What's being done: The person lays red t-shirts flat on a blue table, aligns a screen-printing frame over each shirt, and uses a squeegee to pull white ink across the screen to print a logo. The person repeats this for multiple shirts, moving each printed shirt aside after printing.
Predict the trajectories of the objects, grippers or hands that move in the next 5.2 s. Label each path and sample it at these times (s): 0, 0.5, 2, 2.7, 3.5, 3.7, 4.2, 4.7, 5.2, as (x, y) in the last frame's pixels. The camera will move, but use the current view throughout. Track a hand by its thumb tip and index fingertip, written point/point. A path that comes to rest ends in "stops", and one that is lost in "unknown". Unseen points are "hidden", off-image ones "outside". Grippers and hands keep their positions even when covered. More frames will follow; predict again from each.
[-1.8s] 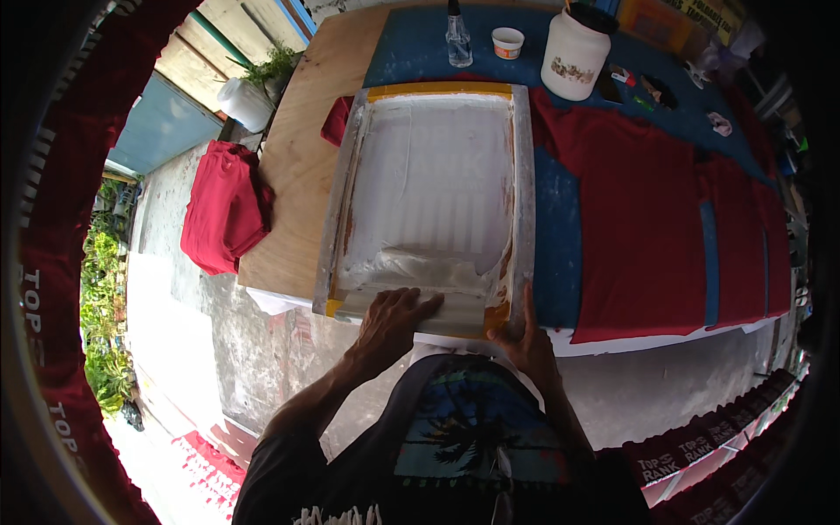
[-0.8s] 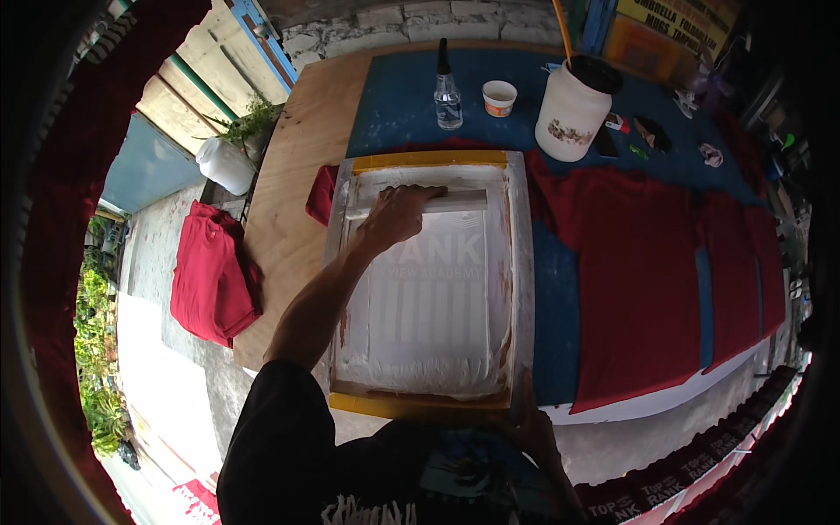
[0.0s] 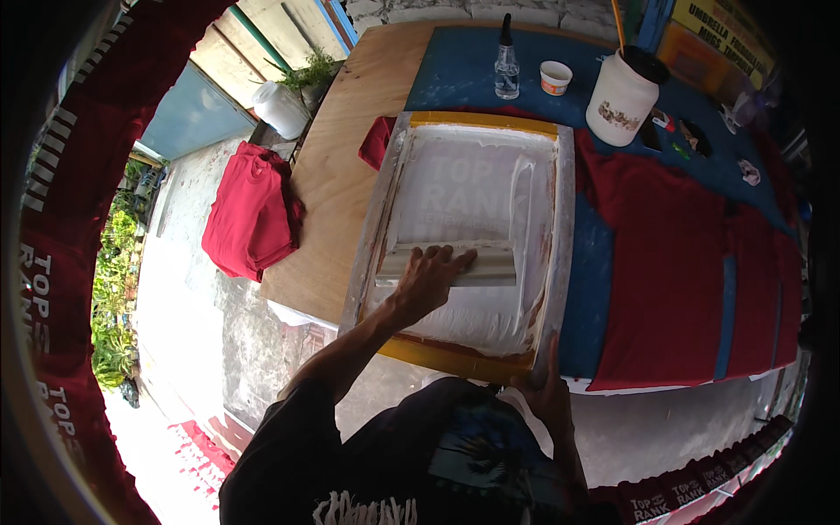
screen-printing frame with yellow ends: (463, 236) (471, 236) (466, 235) (469, 234) (476, 227) (504, 245) (655, 337) (674, 299) (668, 284)
metal squeegee: (446, 266) (457, 222) (450, 328) stops
left hand: (443, 274)/(471, 252) (449, 230)/(481, 212) (450, 352)/(472, 325) (350, 301)/(344, 302) (318, 272)/(329, 292) (331, 300)/(342, 317) (528, 387)/(513, 394) (574, 355)/(554, 361) (591, 354)/(568, 361)
right hand: (512, 383)/(558, 337) (512, 381)/(558, 337) (512, 378)/(560, 331) (523, 356)/(565, 333) (575, 325)/(569, 328) (603, 356)/(591, 350) (690, 420)/(679, 413) (711, 376)/(703, 370) (704, 368)/(700, 364)

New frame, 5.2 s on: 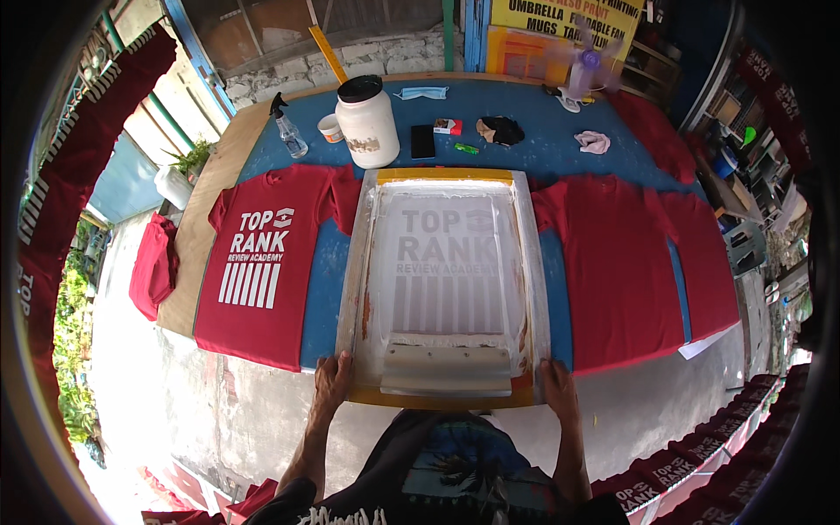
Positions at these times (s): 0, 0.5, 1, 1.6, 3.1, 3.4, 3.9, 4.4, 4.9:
metal squeegee: (446, 370) (446, 370) (443, 369) (444, 351) (431, 203) (427, 211) (427, 344) (433, 241) (440, 229)
left hand: (347, 353)/(345, 364) (340, 348)/(343, 368) (426, 392)/(436, 357) (435, 367)/(464, 344) (420, 204)/(444, 189) (419, 218)/(441, 199) (425, 353)/(445, 325) (430, 248)/(454, 229) (432, 236)/(457, 220)
right hand: (543, 365)/(545, 361) (535, 368)/(539, 360) (522, 387)/(549, 350) (511, 392)/(544, 350) (513, 401)/(546, 361) stops

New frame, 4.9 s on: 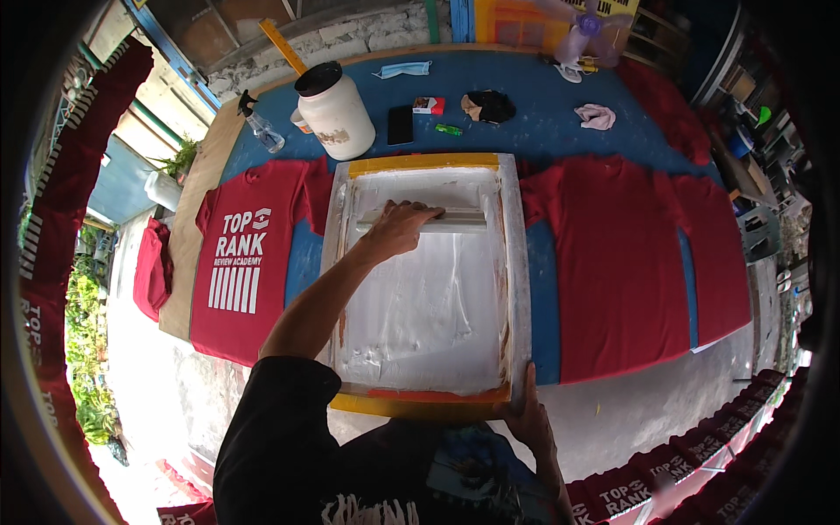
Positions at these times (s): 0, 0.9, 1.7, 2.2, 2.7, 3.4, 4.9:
metal squeegee: (423, 219) (418, 346) (423, 370) (420, 227) (418, 185) (419, 345) (611, 360)
left hand: (410, 231)/(438, 212) (408, 374)/(436, 350) (418, 389)/(441, 367) (414, 239)/(438, 217) (409, 192)/(437, 176) (413, 361)/(437, 339) (302, 343)/(312, 358)
right hand: (496, 407)/(534, 363) (496, 397)/(534, 355) (496, 401)/(534, 358) (497, 407)/(534, 365) (495, 410)/(535, 367) (500, 403)/(535, 359) (523, 370)/(532, 361)

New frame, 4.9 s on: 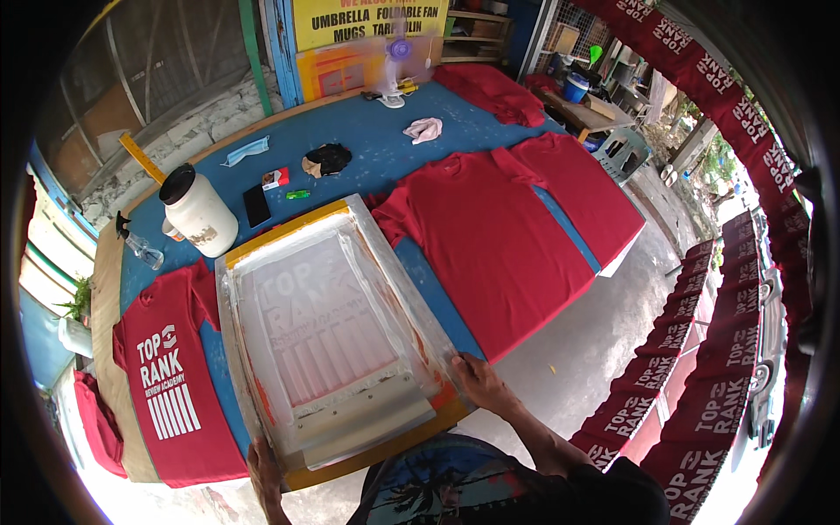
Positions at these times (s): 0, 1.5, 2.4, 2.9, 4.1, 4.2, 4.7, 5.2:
screen-printing frame with yellow ends: (335, 335) (512, 260) (498, 250) (501, 249) (504, 245) (499, 246) stops
metal squeegee: (365, 420) (365, 420) (365, 420) (532, 313) (532, 275) (508, 241) (459, 190) (459, 218)
left hand: (253, 437)/(269, 448) (450, 358)/(449, 375) (454, 343)/(445, 364) (541, 337)/(545, 300) (532, 291)/(540, 259) (506, 254)/(515, 229) (452, 202)/(460, 181) (454, 231)/(458, 208)
right hand: (451, 369)/(455, 358) (601, 272)/(593, 279) (577, 276)/(575, 274) (584, 298)/(584, 265) (586, 305)/(586, 266) (586, 306)/(585, 269) (587, 309)/(585, 271) (587, 302)/(586, 265)

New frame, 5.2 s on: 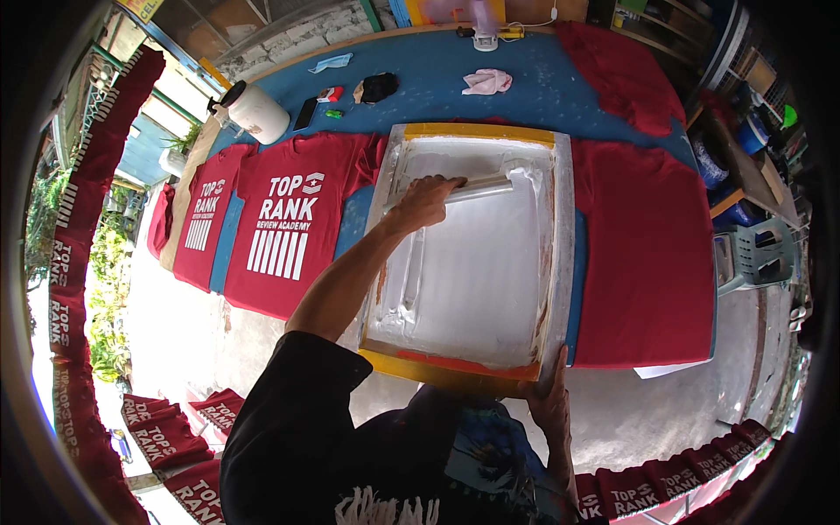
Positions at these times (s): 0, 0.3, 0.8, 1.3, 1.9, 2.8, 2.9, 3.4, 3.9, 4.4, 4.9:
screen-printing frame with yellow ends: (469, 252) (465, 253) (471, 247) (470, 247) (468, 254) (468, 249) (468, 249) (469, 251) (490, 245) (654, 315) (659, 287)
metal squeegee: (449, 192) (442, 315) (462, 184) (470, 205) (452, 338) (456, 347) stops
left hand: (436, 203)/(461, 181) (433, 323)/(458, 298) (450, 195)/(480, 175) (454, 218)/(486, 201) (438, 355)/(470, 337) (438, 365)/(448, 329) (408, 346)/(398, 314) (354, 316)/(352, 323) (341, 303)/(345, 321) (537, 365)/(518, 370) (565, 347)/(541, 356)
right hand: (522, 382)/(567, 345) (523, 380)/(566, 342) (520, 383)/(566, 346) (521, 386)/(568, 348) (521, 379)/(568, 341) (528, 376)/(569, 341) (531, 373)/(570, 341) (552, 361)/(569, 345) (605, 356)/(599, 345) (703, 406)/(694, 395) (709, 362)/(698, 354)

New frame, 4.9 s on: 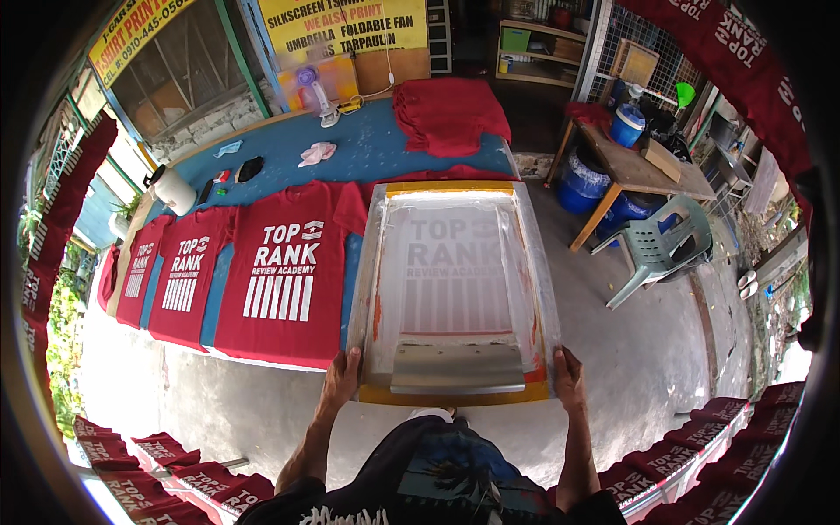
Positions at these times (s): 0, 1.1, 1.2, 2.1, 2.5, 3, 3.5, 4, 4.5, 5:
metal squeegee: (457, 367) (457, 367) (457, 367) (443, 346) (450, 353) (463, 346) (451, 220) (439, 206) (427, 235) (438, 348)
left hand: (355, 348)/(350, 362) (362, 339)/(359, 357) (363, 340)/(359, 354) (438, 355)/(465, 329) (450, 362)/(481, 337) (463, 351)/(489, 323) (449, 225)/(469, 207) (431, 205)/(455, 191) (422, 242)/(444, 224) (438, 358)/(462, 330)
right hand: (559, 352)/(550, 349) (539, 348)/(542, 335) (539, 348)/(542, 336) (523, 375)/(552, 327) (523, 375)/(552, 328) (525, 379)/(552, 332) (524, 383)/(553, 338) (524, 386)/(554, 340) (525, 382)/(554, 332) (524, 377)/(552, 330)

